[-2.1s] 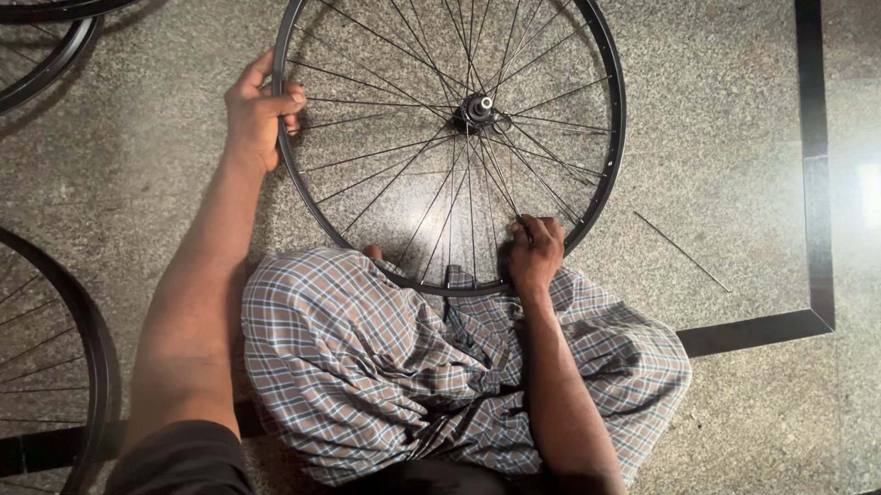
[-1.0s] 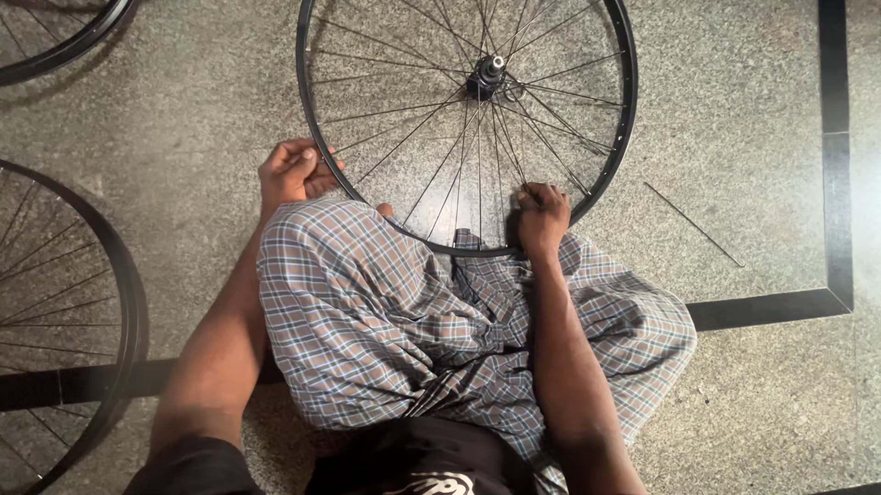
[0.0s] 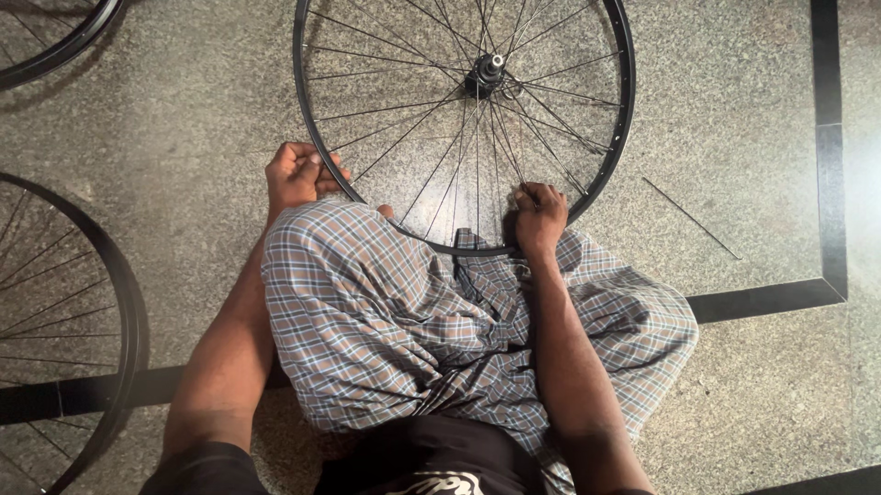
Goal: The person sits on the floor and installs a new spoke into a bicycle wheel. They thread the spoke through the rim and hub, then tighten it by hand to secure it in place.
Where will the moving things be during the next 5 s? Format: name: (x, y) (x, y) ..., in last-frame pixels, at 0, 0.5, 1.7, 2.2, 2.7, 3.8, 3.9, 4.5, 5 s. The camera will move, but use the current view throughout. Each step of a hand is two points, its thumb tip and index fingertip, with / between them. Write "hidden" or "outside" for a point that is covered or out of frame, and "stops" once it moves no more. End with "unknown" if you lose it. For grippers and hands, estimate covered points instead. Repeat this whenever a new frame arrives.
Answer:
left hand: (314, 154)/(319, 152) (318, 150)/(321, 151) (327, 130)/(314, 115) (310, 119)/(316, 117) (355, 153)/(360, 137) (471, 250)/(458, 247) (449, 251)/(450, 252) (456, 253)/(453, 254) (467, 253)/(456, 252)
right hand: (518, 194)/(525, 190) (519, 193)/(525, 189) (505, 198)/(509, 197) (507, 199)/(513, 198) (511, 206)/(509, 206) (502, 199)/(508, 216) (505, 200)/(507, 216) (505, 205)/(506, 214) (512, 201)/(518, 212)

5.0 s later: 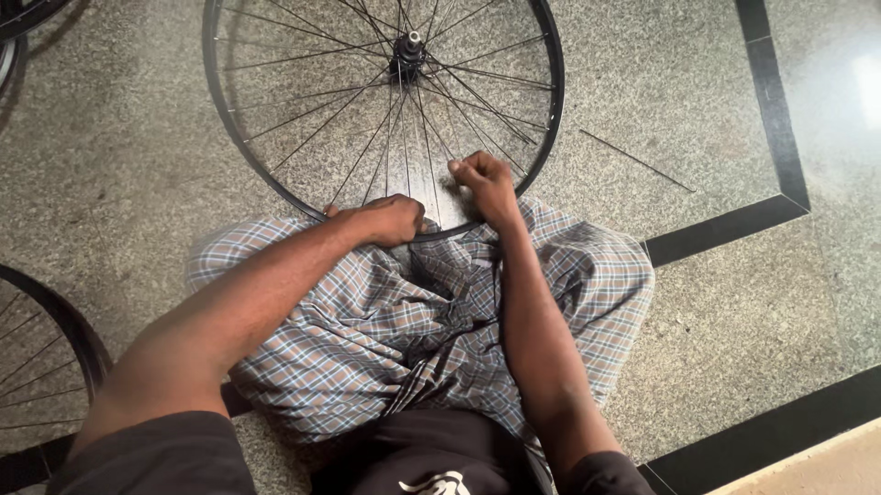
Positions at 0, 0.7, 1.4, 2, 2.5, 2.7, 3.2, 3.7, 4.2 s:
black spoked bicycle wheel: (405, 59) (404, 51) (411, 47) (414, 49) (414, 48) (416, 52) (418, 51) (415, 54) (390, 37)
left hand: (421, 228)/(411, 229) (437, 220)/(414, 221) (437, 148)/(412, 143) (442, 129)/(432, 125) (450, 116)/(447, 131) (443, 120)/(443, 115) (447, 143)/(436, 129) (439, 215)/(429, 197) (469, 185)/(458, 180)
right hand: (457, 168)/(465, 178) (459, 165)/(464, 157) (486, 157)/(487, 146) (466, 164)/(468, 156) (447, 183)/(459, 174) (454, 173)/(458, 181) (450, 186)/(450, 179) (465, 184)/(469, 176) (524, 158)/(535, 149)

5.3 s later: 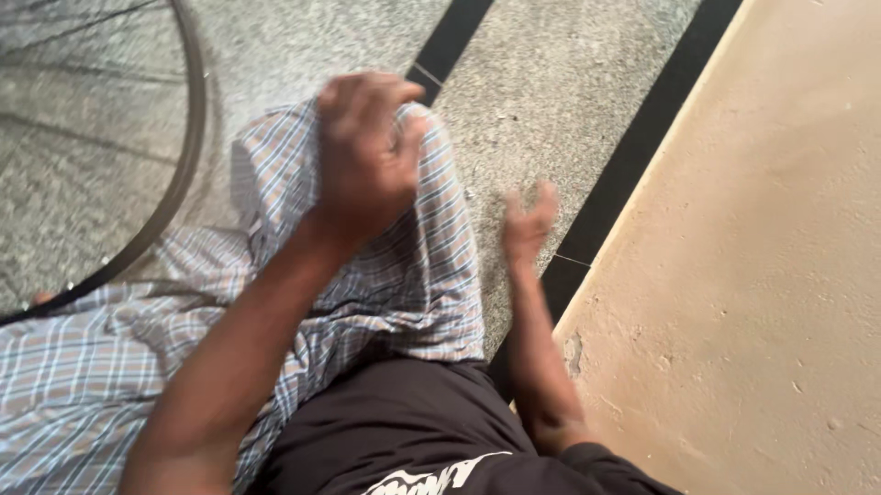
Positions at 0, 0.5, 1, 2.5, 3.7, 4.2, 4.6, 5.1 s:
black spoked bicycle wheel: (34, 124) (34, 124) outside outside outside outside outside outside
left hand: (414, 123)/(409, 98) (261, 76)/(250, 71) (121, 167)/(97, 172) (193, 128)/(162, 116) (169, 106)/(149, 102) (184, 108)/(159, 104) (190, 110)/(168, 108) (191, 105)/(171, 104)
right hand: (512, 190)/(544, 176) (457, 145)/(506, 115) (325, 75)/(329, 12) outside (205, 135)/(203, 125) (207, 136)/(210, 132) (214, 136)/(221, 135) (213, 134)/(218, 130)

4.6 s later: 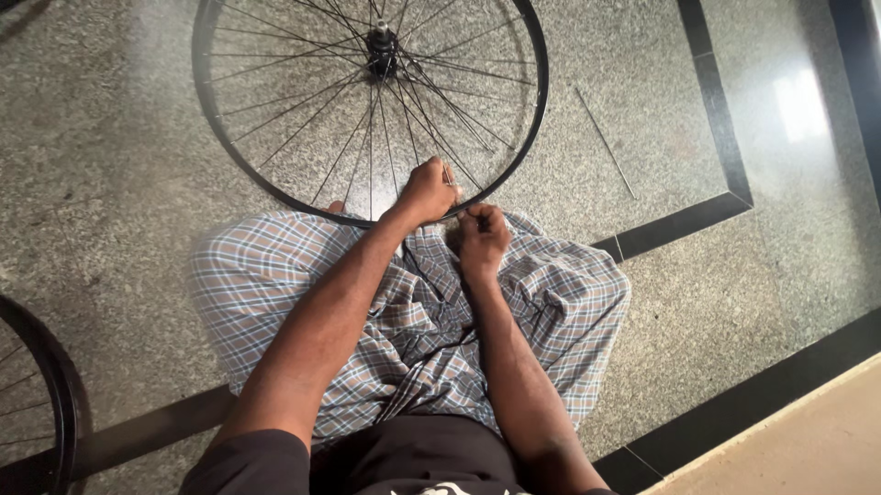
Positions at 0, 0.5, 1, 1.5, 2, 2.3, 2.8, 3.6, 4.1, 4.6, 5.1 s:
black spoked bicycle wheel: (381, 55) (382, 52) (370, 49) (376, 46) (373, 44) (371, 44) (380, 52) (379, 50) (374, 45) (377, 40) (359, 47)
left hand: (459, 191)/(446, 182) (461, 188)/(448, 181) (455, 184)/(442, 177) (459, 200)/(454, 202) (464, 197)/(458, 202) (464, 186)/(450, 197) (464, 190)/(452, 201) (457, 189)/(452, 198) (452, 189)/(447, 197) (464, 184)/(453, 187) (423, 194)/(415, 202)
right hand: (465, 214)/(472, 215) (465, 212)/(471, 211) (458, 207)/(467, 207) (459, 210)/(465, 209) (464, 214)/(469, 210) (460, 211)/(464, 213) (460, 210)/(465, 209) (460, 207)/(463, 208) (456, 207)/(461, 207) (456, 205)/(460, 205) (501, 201)/(498, 189)

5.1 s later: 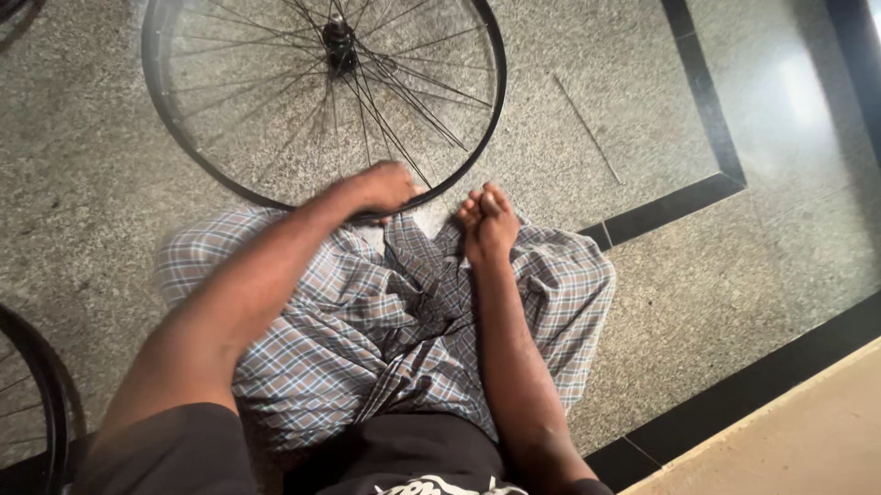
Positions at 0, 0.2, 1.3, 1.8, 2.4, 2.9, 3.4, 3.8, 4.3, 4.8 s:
left hand: (410, 193)/(403, 201) (399, 200)/(385, 213) (388, 192)/(382, 171) (439, 182)/(439, 178) (437, 172)/(439, 183) (440, 173)/(440, 183) (448, 176)/(433, 186) (444, 178)/(434, 192) (443, 176)/(430, 190) (444, 185)/(438, 193)
right hand: (489, 196)/(485, 184) (499, 190)/(499, 178) (454, 191)/(454, 186) (448, 193)/(447, 186) (449, 192)/(452, 187) (445, 193)/(452, 190) stops

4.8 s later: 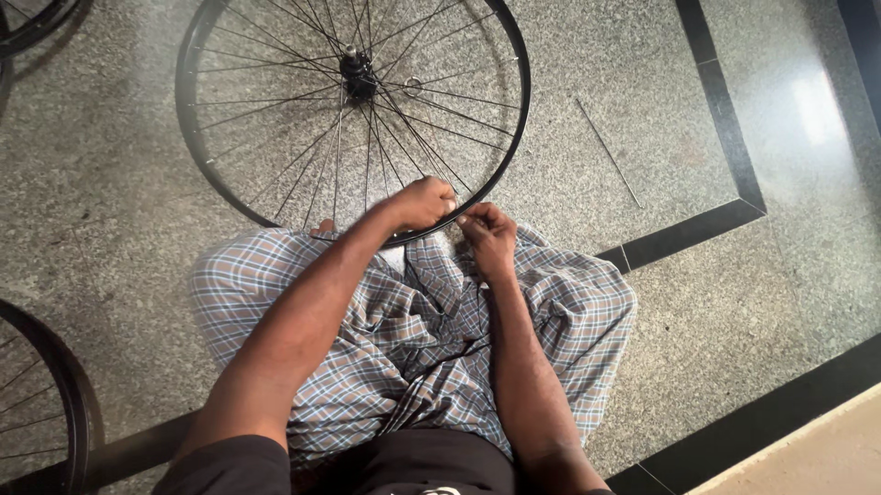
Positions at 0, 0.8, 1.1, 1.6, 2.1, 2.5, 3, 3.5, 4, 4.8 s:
black spoked bicycle wheel: (358, 77) (346, 60) (344, 62) (345, 65) (347, 67) (352, 65) (343, 75) stops
left hand: (459, 205)/(453, 212) (446, 186)/(436, 200) (438, 186)/(429, 200) (399, 180)/(386, 179) (403, 110)/(368, 97) (387, 99)/(383, 102) (383, 112)/(382, 119) (411, 129)/(412, 133) (396, 94)/(396, 91) (403, 104)/(404, 112)
right hand: (460, 218)/(465, 216) (504, 197)/(495, 191) (503, 186)/(498, 177) (492, 189)/(494, 187) (473, 202)/(475, 205) (462, 210)/(463, 214) (460, 209)/(463, 212) stops

